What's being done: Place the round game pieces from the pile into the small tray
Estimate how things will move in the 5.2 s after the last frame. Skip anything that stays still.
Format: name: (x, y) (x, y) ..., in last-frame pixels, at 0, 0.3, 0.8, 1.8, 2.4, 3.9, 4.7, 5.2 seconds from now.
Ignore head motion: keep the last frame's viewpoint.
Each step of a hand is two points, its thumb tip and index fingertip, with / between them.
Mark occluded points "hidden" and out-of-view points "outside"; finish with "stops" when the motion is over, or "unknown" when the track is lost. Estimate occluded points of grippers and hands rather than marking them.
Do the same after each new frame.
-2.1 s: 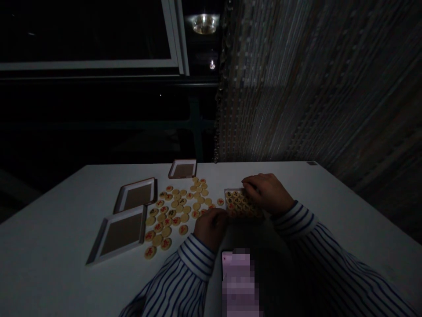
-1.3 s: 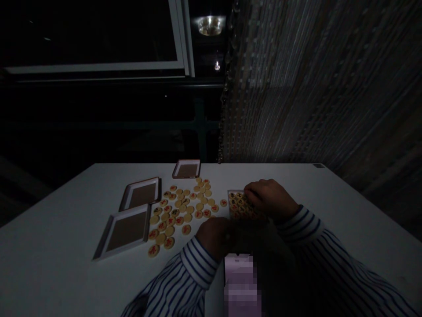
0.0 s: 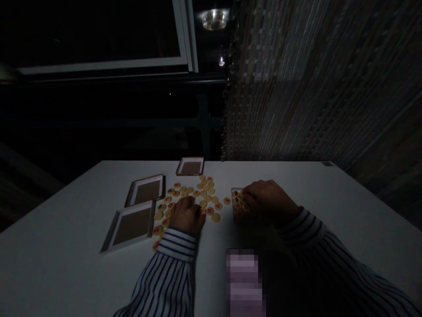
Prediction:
round wooden game piece with red character: (202, 211) (203, 209) (213, 207) (231, 213) (232, 213) (230, 206) stops
left hand: (201, 213)/(199, 209) (202, 210)/(200, 204) (214, 211)/(213, 203) (232, 216)/(230, 211) (233, 216)/(230, 210) (234, 211)/(229, 205) stops
right hand: (246, 195)/(245, 195) (246, 195)/(245, 195) (247, 194)/(246, 193) (247, 195)/(246, 195) (234, 211)/(234, 210) (235, 206)/(232, 205) stops

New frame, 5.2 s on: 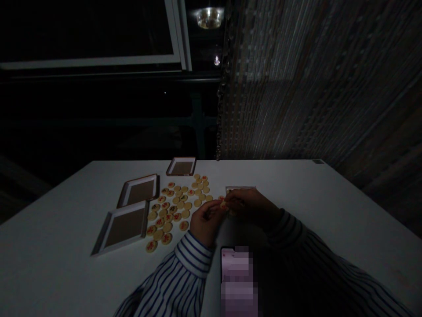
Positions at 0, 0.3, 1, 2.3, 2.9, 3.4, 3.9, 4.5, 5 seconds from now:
round wooden game piece with red character: (224, 204) (223, 203) (225, 205) (224, 204) (223, 203) (223, 203) (223, 203) (238, 191) (242, 196)
right hand: (228, 204)/(225, 203) (228, 203)/(225, 203) (228, 204)/(226, 203) (227, 203)/(223, 203) (223, 206)/(222, 203) (224, 206)/(222, 203) (224, 206)/(224, 204) (240, 195)/(237, 188) (243, 199)/(242, 195)

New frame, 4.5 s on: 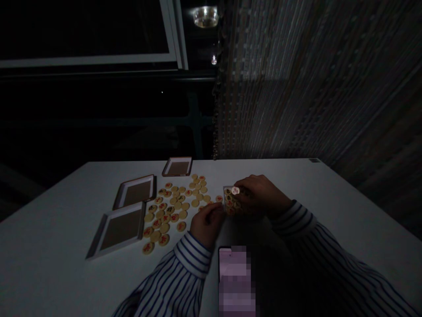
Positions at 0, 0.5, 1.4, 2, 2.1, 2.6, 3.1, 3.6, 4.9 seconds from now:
right hand: (237, 195)/(235, 188) (241, 199)/(240, 195) (240, 201)/(242, 200) (242, 203)/(244, 202) stops

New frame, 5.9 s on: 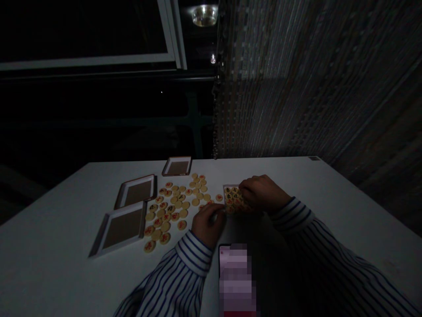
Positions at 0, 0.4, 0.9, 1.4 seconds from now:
left hand: (221, 212)/(225, 207) (219, 211)/(223, 206) (206, 215)/(209, 210) (183, 223)/(182, 216)
right hand: (243, 190)/(242, 191) (243, 185)/(241, 185) (237, 189)/(235, 189) (217, 212)/(217, 213)

